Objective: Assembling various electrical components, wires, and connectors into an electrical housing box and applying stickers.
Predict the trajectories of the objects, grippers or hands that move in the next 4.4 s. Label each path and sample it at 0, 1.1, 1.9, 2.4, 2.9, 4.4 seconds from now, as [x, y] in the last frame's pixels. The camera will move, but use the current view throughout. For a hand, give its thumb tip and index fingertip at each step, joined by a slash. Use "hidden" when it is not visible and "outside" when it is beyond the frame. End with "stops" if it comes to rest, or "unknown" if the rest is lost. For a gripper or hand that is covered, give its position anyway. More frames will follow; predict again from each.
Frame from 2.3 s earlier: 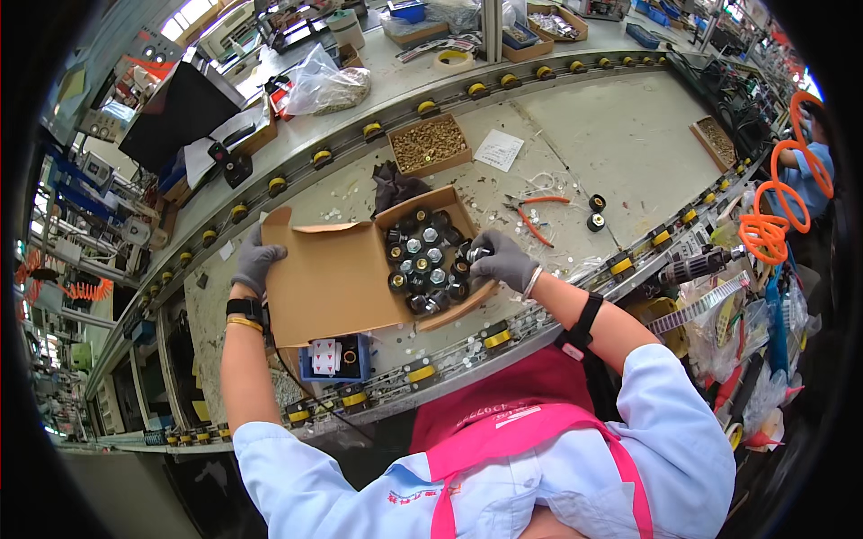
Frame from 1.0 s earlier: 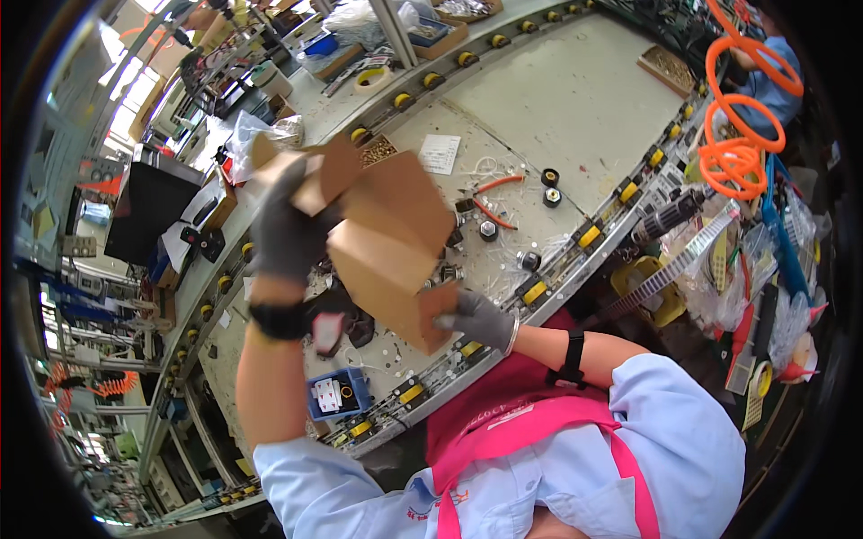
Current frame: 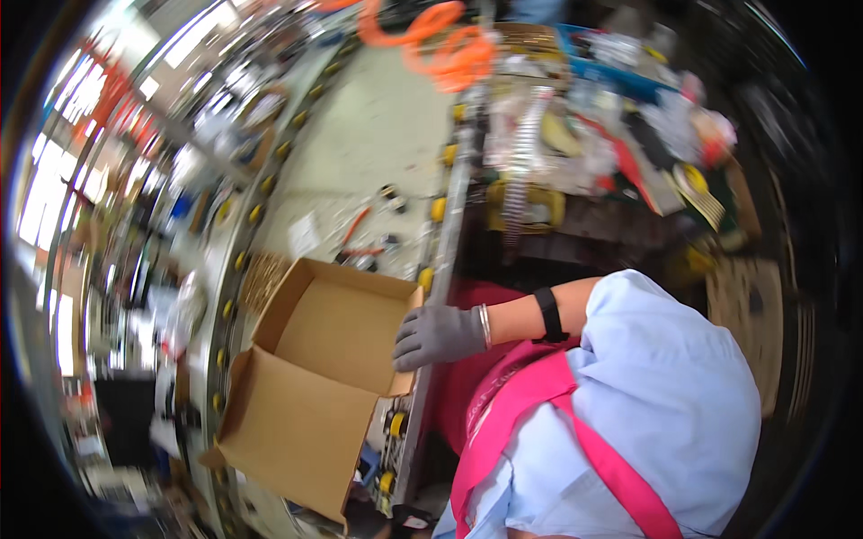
brown cardboard box: [318, 371] [749, 326] hidden hidden hidden hidden
black knob with metal stud: hidden hidden hidden hidden [368, 284] [344, 338]
left hand: [284, 459]/[280, 451] [521, 365]/[520, 356] [474, 361]/[473, 351] [365, 399]/[368, 388] [350, 326]/[362, 319] [329, 337]/[351, 333]
right hand: [422, 362]/[405, 364] [722, 300]/[728, 296] [606, 320]/[601, 314] [397, 264]/[384, 263] [375, 293]/[362, 283] [353, 341]/[332, 330]

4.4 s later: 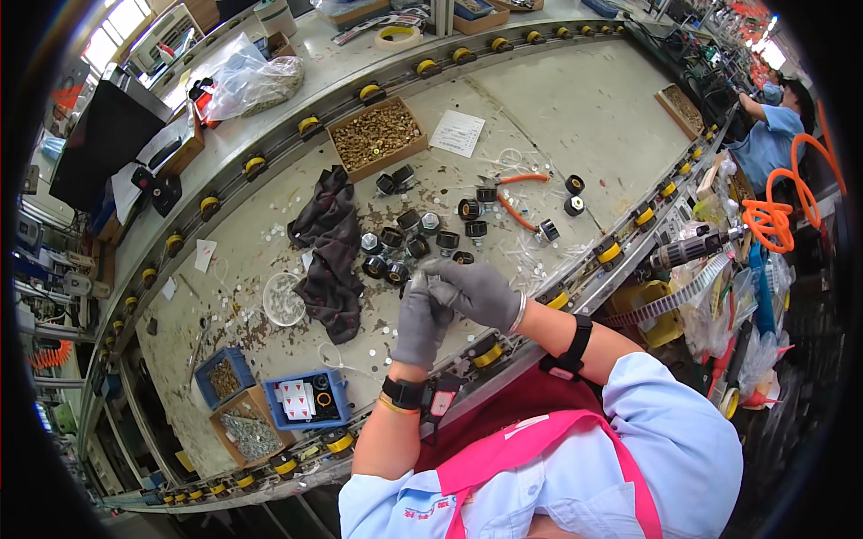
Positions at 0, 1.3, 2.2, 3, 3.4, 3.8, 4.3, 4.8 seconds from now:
black knob with metal stud: [462, 259] [462, 259] [444, 281] [438, 277] [455, 276] [449, 260] [444, 282] [442, 288]
black knob with metal stud: [430, 282] [388, 294] [393, 310] stops
left hand: [412, 264]/[440, 281] [389, 277]/[395, 295] [432, 274]/[450, 270] [414, 268]/[436, 276] [436, 268]/[455, 280] [433, 257]/[450, 266] [425, 261]/[446, 276] [420, 267]/[441, 287]
right hand: [439, 294]/[425, 262] [490, 287]/[482, 279] [447, 297]/[436, 265] [442, 294]/[437, 253] [458, 292]/[448, 257] [453, 276]/[447, 248] [448, 297]/[435, 275] [452, 307]/[441, 288]

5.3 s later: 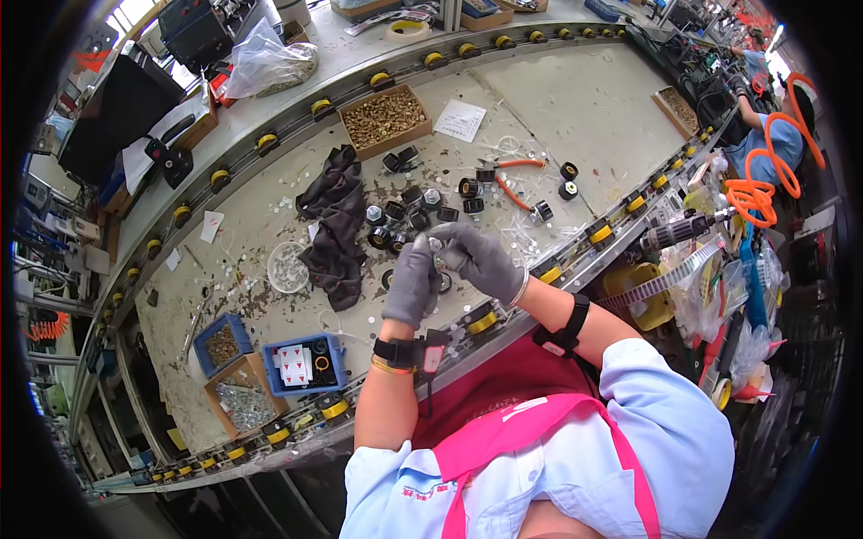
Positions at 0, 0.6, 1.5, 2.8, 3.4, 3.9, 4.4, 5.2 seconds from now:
black knob with metal stud: [436, 248] [368, 261] hidden hidden hidden hidden hidden hidden
black knob with metal stud: hidden [455, 237] [428, 251] [431, 260] [337, 265] stops
left hand: [419, 234]/[436, 255] [379, 247]/[357, 253] [407, 234]/[425, 245] [404, 232]/[422, 248] [349, 254]/[328, 267] [396, 234]/[394, 241] [428, 243]/[419, 237] [401, 233]/[429, 256]
right hand: [443, 262]/[437, 233] [460, 248]/[448, 227] [434, 258]/[427, 232] [440, 264]/[427, 238] [452, 264]/[441, 252] [431, 254]/[428, 238] [441, 273]/[426, 249] [431, 261]/[421, 231]

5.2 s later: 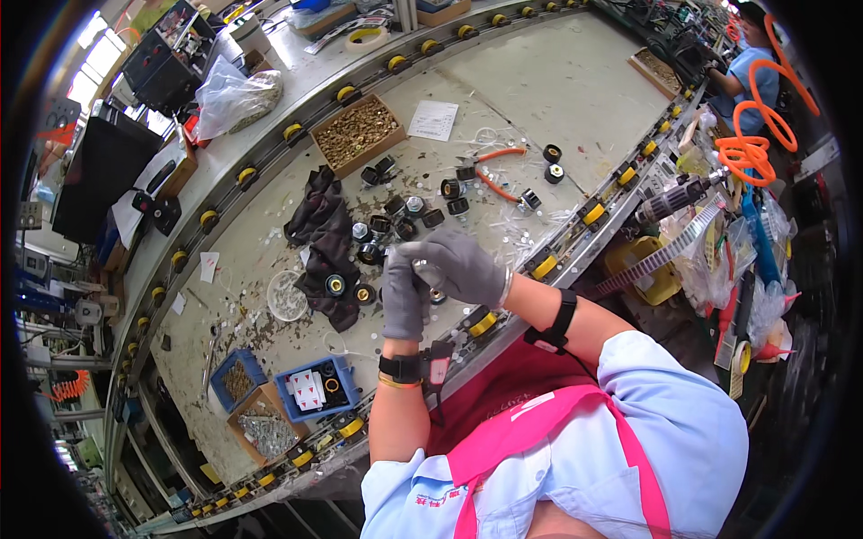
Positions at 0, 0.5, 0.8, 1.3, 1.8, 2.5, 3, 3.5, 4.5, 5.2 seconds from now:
black knob with metal stud: [457, 206] [457, 206] [457, 206] [457, 206] [457, 206] [458, 205] [437, 265] [412, 258] [414, 260] [399, 263]
black knob with metal stud: [417, 265] [414, 259] [415, 256] [417, 257] [414, 264] [356, 278] hidden hidden hidden hidden
left hand: [388, 247]/[420, 265] [398, 247]/[417, 257] [399, 247]/[420, 257] [398, 246]/[417, 260] [390, 248]/[411, 260] [360, 267]/[341, 279] [438, 259]/[433, 252] [389, 250]/[425, 260] [391, 251]/[412, 262] [375, 248]/[396, 260]
right hand: [422, 270]/[407, 243] [425, 265]/[411, 236] [421, 264]/[411, 235] [422, 278]/[413, 235] [425, 271]/[412, 244] [469, 216]/[456, 199] [438, 280]/[414, 254] [421, 262]/[411, 231] [423, 282]/[413, 240] [430, 276]/[417, 243]

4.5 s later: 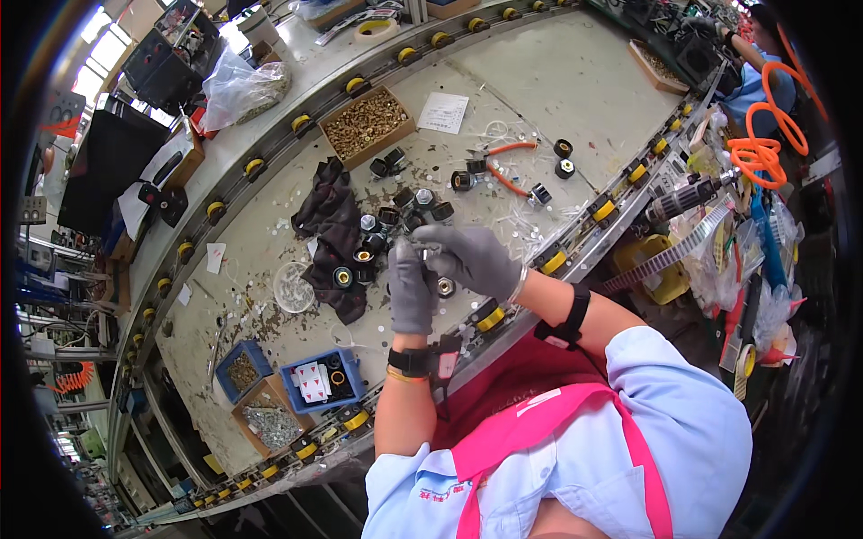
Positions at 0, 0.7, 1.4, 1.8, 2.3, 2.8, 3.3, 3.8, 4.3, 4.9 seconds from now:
black knob with metal stud: [539, 195] [539, 195] [515, 198] [434, 263] [428, 258] [431, 258] [425, 256] [370, 270] hidden hidden
black knob with metal stud: [442, 212] [442, 212] [442, 212] [442, 212] [442, 212] [442, 212] [442, 212] [441, 209] [427, 248] [422, 251]
left hand: [399, 245]/[419, 255] [382, 241]/[403, 254] [427, 247]/[428, 247] [421, 243]/[444, 241] [409, 242]/[434, 259] [407, 242]/[427, 251] [405, 243]/[420, 253] [371, 258]/[349, 270] [412, 244]/[429, 238] [392, 243]/[435, 256]
right hand: [430, 276]/[420, 233] [437, 269]/[425, 236] [512, 216]/[503, 188] [442, 283]/[428, 240] [440, 259]/[430, 225] [436, 267]/[424, 236] [437, 257]/[424, 231] [452, 224]/[438, 204] [435, 262]/[408, 227] [425, 261]/[404, 230]

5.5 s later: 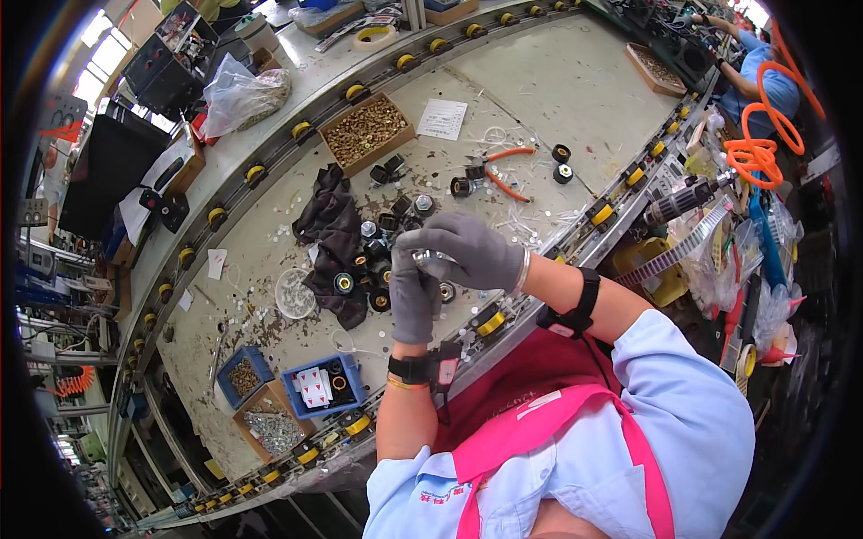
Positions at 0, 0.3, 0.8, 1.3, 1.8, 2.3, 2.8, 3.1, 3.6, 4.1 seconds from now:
black knob with metal stud: [475, 171] [475, 171] [475, 171] [474, 171] [431, 247] [410, 252] [422, 262] [429, 262] [417, 255] [429, 256]
black knob with metal stud: [422, 256] [419, 258] [415, 259] [361, 285] hidden hidden hidden hidden hidden hidden
left hand: [389, 248]/[427, 254] [388, 247]/[423, 248] [385, 249]/[419, 256] [373, 275]/[345, 282] [406, 250]/[441, 248] [401, 251]/[439, 261] [399, 247]/[430, 252] [402, 246]/[427, 255] [406, 247]/[426, 252] [408, 244]/[431, 245]
right hand: [423, 265]/[401, 228] [424, 263]/[403, 228] [427, 263]/[409, 242] [479, 184]/[465, 170] [437, 236]/[417, 234] [422, 262]/[406, 236] [427, 274]/[408, 239] [434, 272]/[416, 233] [427, 271]/[408, 242] [430, 269]/[406, 241]

